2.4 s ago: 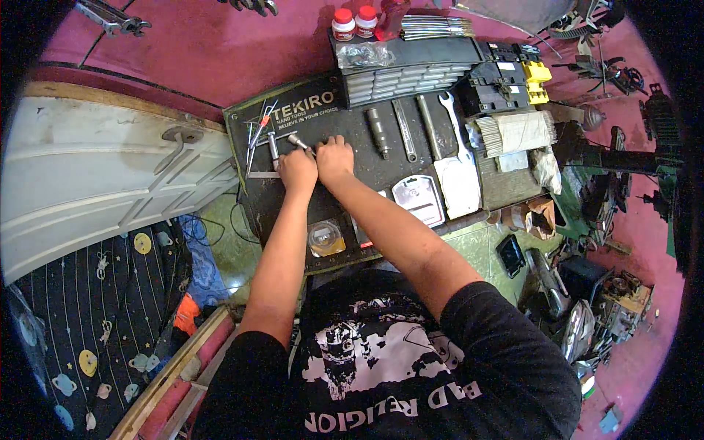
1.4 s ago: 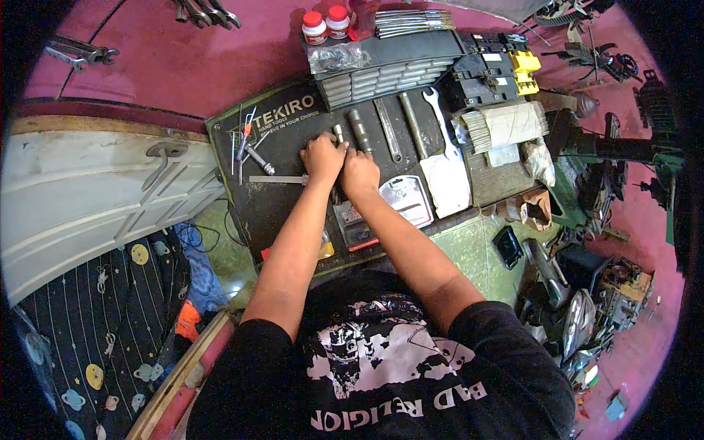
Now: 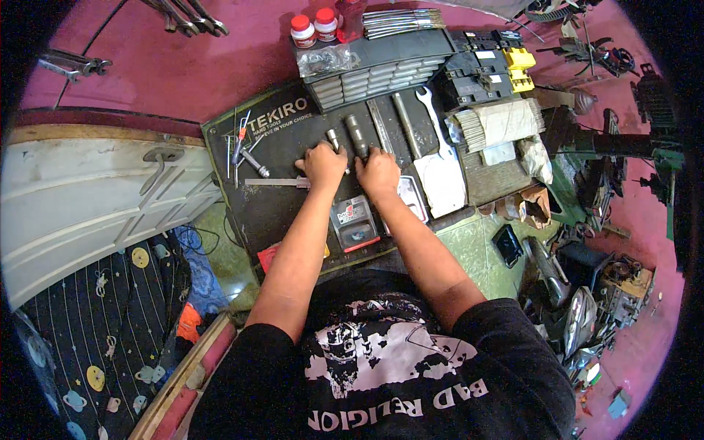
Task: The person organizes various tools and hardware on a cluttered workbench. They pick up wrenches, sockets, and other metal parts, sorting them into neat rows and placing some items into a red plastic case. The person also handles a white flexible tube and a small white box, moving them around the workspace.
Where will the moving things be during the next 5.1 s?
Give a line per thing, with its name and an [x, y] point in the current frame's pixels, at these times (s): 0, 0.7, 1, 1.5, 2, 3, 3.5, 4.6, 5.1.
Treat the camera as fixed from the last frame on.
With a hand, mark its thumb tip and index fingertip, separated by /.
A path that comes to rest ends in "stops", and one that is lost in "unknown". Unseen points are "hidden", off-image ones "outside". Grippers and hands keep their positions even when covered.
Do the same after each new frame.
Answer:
left hand: [343, 149]/[331, 150] [409, 129]/[397, 107] [416, 130]/[401, 107] [416, 133]/[398, 109] [411, 133]/[393, 111] [409, 132]/[393, 111] [396, 127]/[384, 111] [385, 135]/[380, 128] [383, 134]/[380, 126]
right hand: [360, 160]/[374, 152] [409, 149]/[418, 144] [417, 150]/[422, 145] [418, 156]/[425, 141] [410, 158]/[420, 141] [407, 156]/[424, 141] [402, 154]/[417, 139] [397, 164]/[398, 155] [397, 161]/[398, 154]

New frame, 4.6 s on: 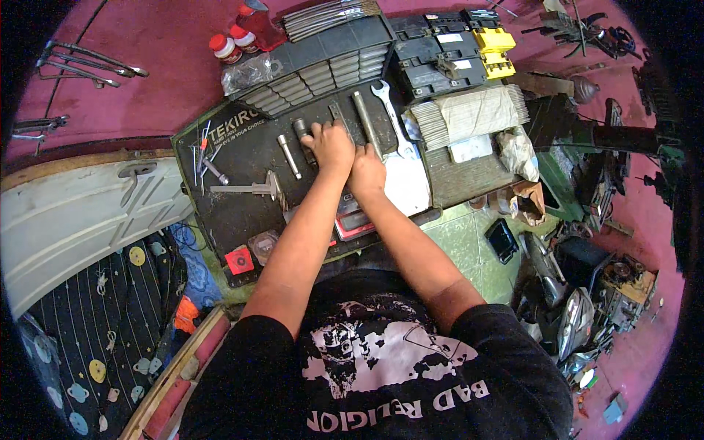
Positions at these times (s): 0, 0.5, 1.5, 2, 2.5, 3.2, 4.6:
thick dark steel impact driver: [304, 139] [304, 139] [311, 132] [315, 134] [318, 140] stops
steel vernier caliper: [251, 189] [251, 189] [251, 189] [251, 189] [251, 189] [251, 189] [235, 213]
left hand: [344, 134]/[339, 127] [341, 133]/[339, 125] [326, 142]/[312, 147] [327, 142]/[312, 145] [291, 157]/[284, 153] [298, 148]/[289, 143] [240, 215]/[236, 202]
right hand: [357, 163]/[359, 154] [357, 160]/[358, 153] [328, 166]/[332, 155] [331, 167]/[335, 154] [307, 182]/[313, 171] [319, 178]/[319, 171] [282, 204]/[288, 192]

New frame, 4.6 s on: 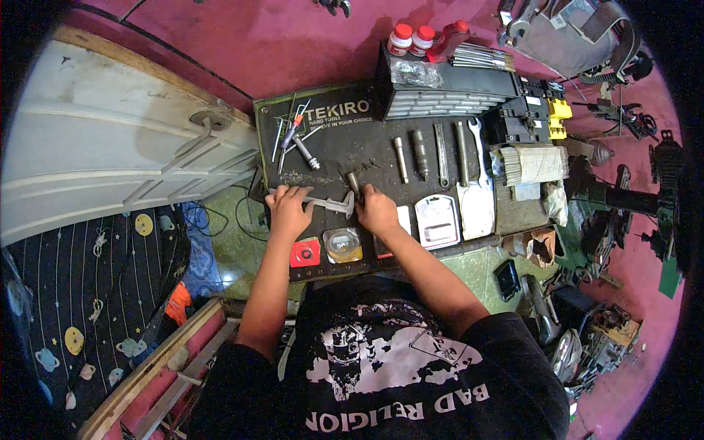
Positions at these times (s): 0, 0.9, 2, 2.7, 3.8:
bronze-colored drill bit: [355, 186] [379, 163] stops
silver T-handle tap wrench: [305, 152] [305, 152] [305, 152] [306, 150] [366, 238]
left hand: [313, 205]/[313, 190] [381, 161]/[372, 146] [355, 182]/[353, 174] [296, 174]/[288, 162] [355, 236]/[355, 232]
right hand: [359, 204]/[367, 193] [384, 184]/[392, 185] [376, 190]/[387, 179] [317, 167]/[326, 161] [373, 242]/[380, 234]

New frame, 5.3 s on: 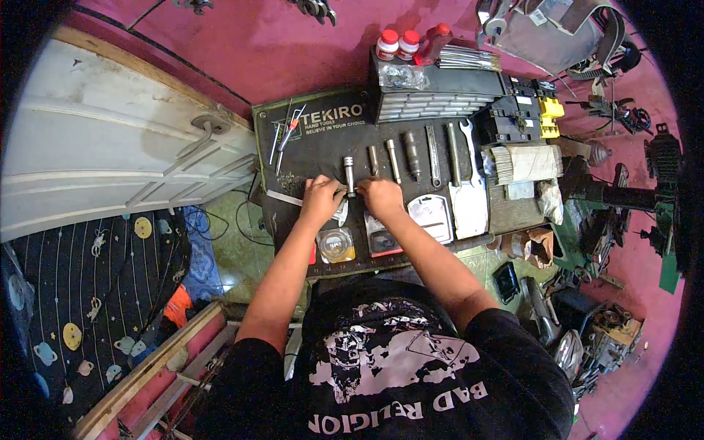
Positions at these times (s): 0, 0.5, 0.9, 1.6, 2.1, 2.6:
steel vernier caliper: [299, 202] [299, 202] [299, 202] [314, 209] [320, 218] [312, 219]
left hand: [343, 193]/[341, 188] [349, 195]/[346, 190] [346, 193]/[344, 188] [306, 209]/[312, 201] [314, 215]/[319, 206] [312, 218]/[317, 208]
right hand: [363, 191]/[362, 190] [368, 197]/[362, 187] [366, 196]/[360, 185] [349, 216]/[342, 205] [361, 222]/[349, 209] [353, 221]/[344, 208]

